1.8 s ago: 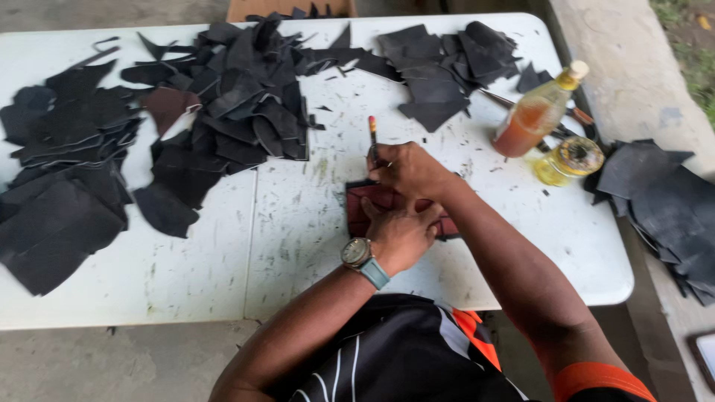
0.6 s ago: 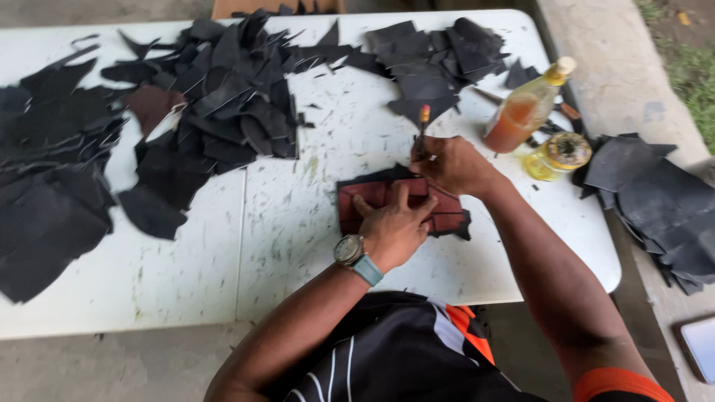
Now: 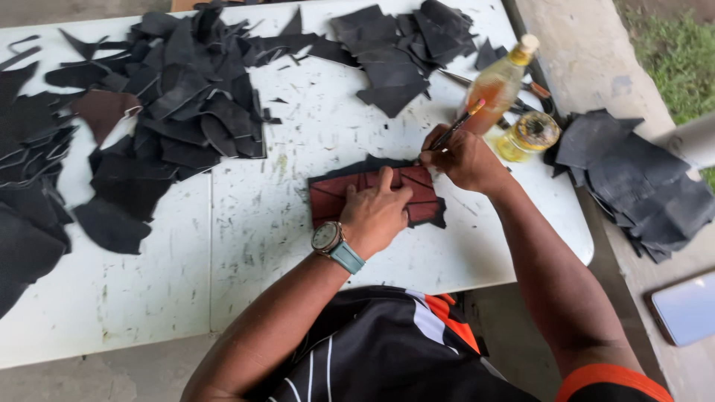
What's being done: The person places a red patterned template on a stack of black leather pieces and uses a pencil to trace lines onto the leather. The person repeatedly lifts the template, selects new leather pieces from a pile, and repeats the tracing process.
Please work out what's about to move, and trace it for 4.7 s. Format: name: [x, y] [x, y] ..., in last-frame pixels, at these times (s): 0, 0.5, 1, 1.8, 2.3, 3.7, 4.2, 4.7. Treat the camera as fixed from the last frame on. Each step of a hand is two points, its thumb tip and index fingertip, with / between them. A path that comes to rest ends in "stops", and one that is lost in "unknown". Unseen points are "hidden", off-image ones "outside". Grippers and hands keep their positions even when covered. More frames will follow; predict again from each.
black pencil with orange eraser: [450, 132] [457, 134] [472, 138] [470, 167] [465, 167] [467, 178] [468, 179] [493, 177]
left hand: [407, 217]/[404, 196] [425, 214]/[419, 178] [423, 214]/[420, 175] [421, 217]/[418, 176] [420, 218]/[417, 179] [420, 215]/[418, 176] [420, 216]/[417, 178] [413, 211]/[420, 184]
right hand: [427, 159]/[427, 162] [439, 163]/[441, 158] [441, 163]/[447, 159] [448, 193]/[449, 187] [446, 196]/[449, 186] [446, 205]/[445, 196] [444, 207]/[447, 200] [452, 207]/[451, 204]

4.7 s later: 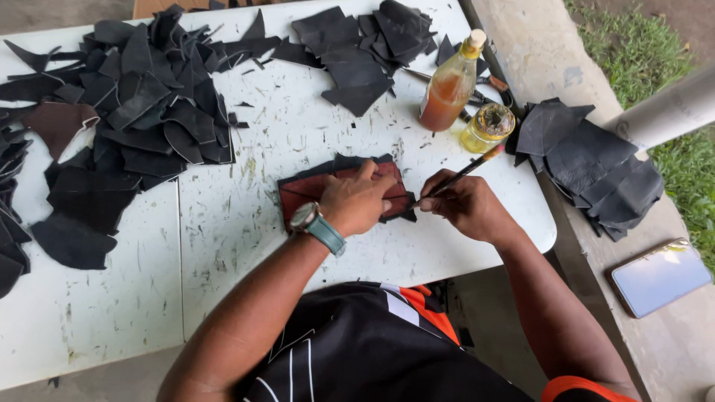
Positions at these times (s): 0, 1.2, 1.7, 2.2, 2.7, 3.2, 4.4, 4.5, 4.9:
black pencil with orange eraser: [460, 174] [403, 203] [406, 203] [435, 188] [399, 215] [372, 229] [380, 155] [339, 179] [296, 204]
left hand: [388, 212]/[393, 185] [370, 214]/[392, 186] [378, 216]/[393, 186] [366, 222]/[389, 193] [332, 227]/[378, 200] [325, 223]/[375, 199] [372, 249]/[358, 210] [385, 254]/[358, 211] [381, 247]/[370, 219]
right hand: [422, 206]/[422, 203] [389, 227]/[385, 219] [393, 227]/[388, 219] [399, 213]/[397, 211] [368, 239]/[369, 229] [353, 243]/[350, 236] [352, 179]/[353, 179] [326, 210]/[332, 204] [291, 235]/[301, 226]

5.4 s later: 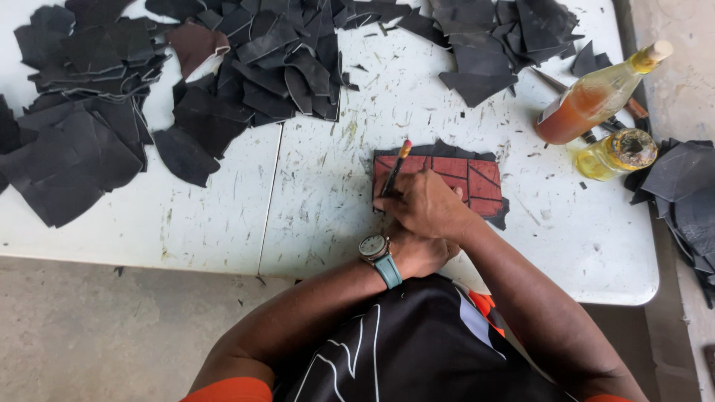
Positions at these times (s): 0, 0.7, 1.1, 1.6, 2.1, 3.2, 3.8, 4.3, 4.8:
black pencil with orange eraser: [394, 171] [401, 172] [399, 172] [398, 180] [400, 185] [404, 117] [538, 132] [548, 140] [548, 188]
left hand: [460, 240]/[456, 208] [459, 243]/[462, 201] [454, 245]/[457, 202] [457, 242]/[458, 203] [458, 242]/[459, 209] [446, 213]/[466, 188] [445, 216]/[466, 185] [456, 207]/[472, 182] [456, 207]/[472, 182]
right hand: [381, 200]/[389, 196] [383, 199]/[389, 193] [382, 198]/[389, 194] [384, 206]/[391, 201] [385, 212]/[392, 205] [388, 146]/[390, 139] [501, 152]/[500, 148] [512, 166]/[512, 164] [513, 204]/[512, 202]

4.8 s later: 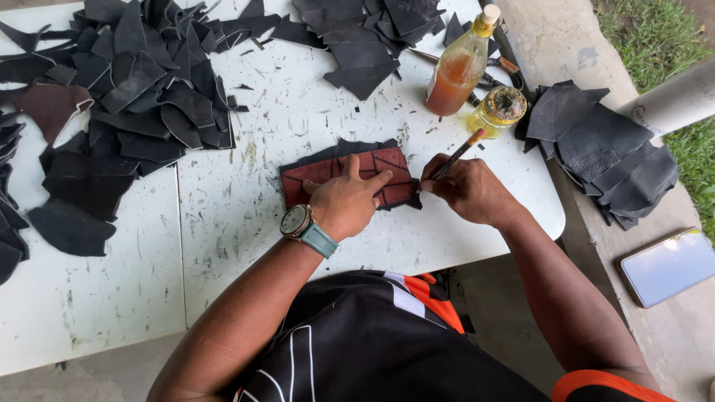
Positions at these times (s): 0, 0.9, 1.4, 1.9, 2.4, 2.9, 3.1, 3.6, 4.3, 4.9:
black pencil with orange eraser: [450, 161] [444, 144] [433, 132] [526, 133] [491, 127] [490, 127] [488, 128] [481, 132] [531, 130] [453, 155]
red patterned template: [347, 184] [357, 190] [355, 183] [302, 117] [286, 127] stops
black patchwork leather sheet: [350, 180] [350, 180] [370, 191] [418, 186] [381, 132] [365, 119] [366, 121] [370, 130] [391, 147] hidden
left hand: [378, 200]/[388, 172] [351, 229]/[329, 164] [338, 179]/[313, 157] [268, 115]/[305, 100] [303, 132]/[316, 108] [288, 128]/[300, 104] [290, 131]/[304, 102] [231, 111]/[309, 93] [280, 135]/[333, 99] [342, 210]/[345, 180]
right hand: [424, 184]/[424, 182] [443, 173]/[427, 155] [400, 183]/[404, 159] [462, 163]/[458, 157] [499, 115]/[438, 109] [513, 116]/[441, 109] [508, 118]/[442, 112] [428, 158]/[429, 122] [480, 139]/[494, 136] unknown

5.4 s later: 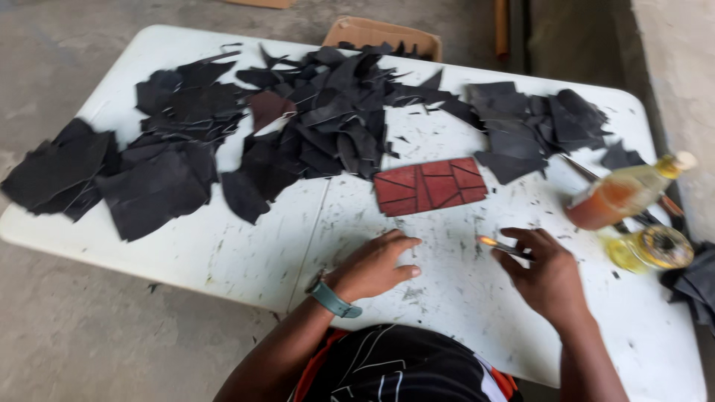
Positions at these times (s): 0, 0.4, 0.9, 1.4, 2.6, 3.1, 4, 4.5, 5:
black pencil with orange eraser: [514, 251] [429, 237] [434, 234] [437, 234] [450, 211] [448, 213] [548, 221] stops
red patterned template: [430, 186] [430, 186] [430, 186] [430, 186] [465, 194] stops
bunch of black leather pieces: hidden hidden hidden hidden hidden hidden [343, 150] [345, 167] [392, 149]
large black leather scrap: hidden hidden hidden hidden hidden hidden [258, 125] [330, 123] [330, 123]
left hand: [419, 271]/[419, 240] [385, 235]/[379, 207] [295, 196]/[263, 163] [272, 181]/[261, 167] [331, 162]/[327, 133] [322, 175]/[321, 167] [217, 141]/[217, 131] [327, 202]/[319, 168] [281, 172]/[283, 155]
right hand: [502, 255]/[509, 234] [431, 239]/[433, 211] [430, 241]/[435, 215] [432, 236]/[438, 212] [446, 223]/[451, 197] [449, 228]/[458, 197] [325, 206]/[323, 166] [339, 179]/[346, 173] [394, 164]/[391, 157]

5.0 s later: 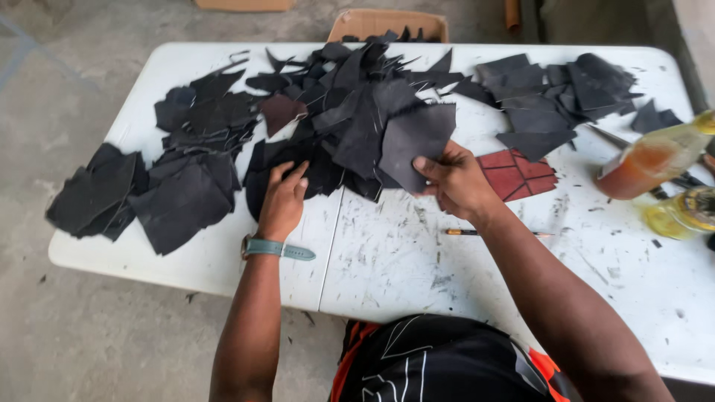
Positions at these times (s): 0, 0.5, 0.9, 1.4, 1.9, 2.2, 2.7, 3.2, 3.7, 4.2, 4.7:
red patterned template: [503, 176] [503, 176] [503, 176] [503, 176] [503, 176] [500, 172] [495, 163] [476, 244] [473, 239] [476, 236] [494, 238]
bunch of black leather pieces: [416, 145] [480, 220] [480, 219] [512, 269] [499, 256] [491, 249] [481, 238] [478, 249] [482, 235] [486, 230] [495, 233]
left hand: [307, 179]/[308, 162] [501, 233]/[472, 193] [463, 216]/[460, 204] [488, 258]/[496, 220] [460, 231]/[466, 217] [448, 217]/[457, 208] [433, 210]/[446, 204] [426, 215]/[439, 202] [431, 224]/[438, 192] [434, 215]/[445, 191] [436, 222]/[444, 197]
right hand: [419, 161]/[416, 154] [486, 258]/[489, 232] [562, 247]/[557, 229] [551, 264]/[542, 246] [556, 244]/[564, 222] [539, 189]/[586, 142] [562, 161]/[593, 116] [541, 249]/[550, 213] [542, 254]/[536, 226] [545, 257]/[544, 223] [549, 257]/[548, 215]

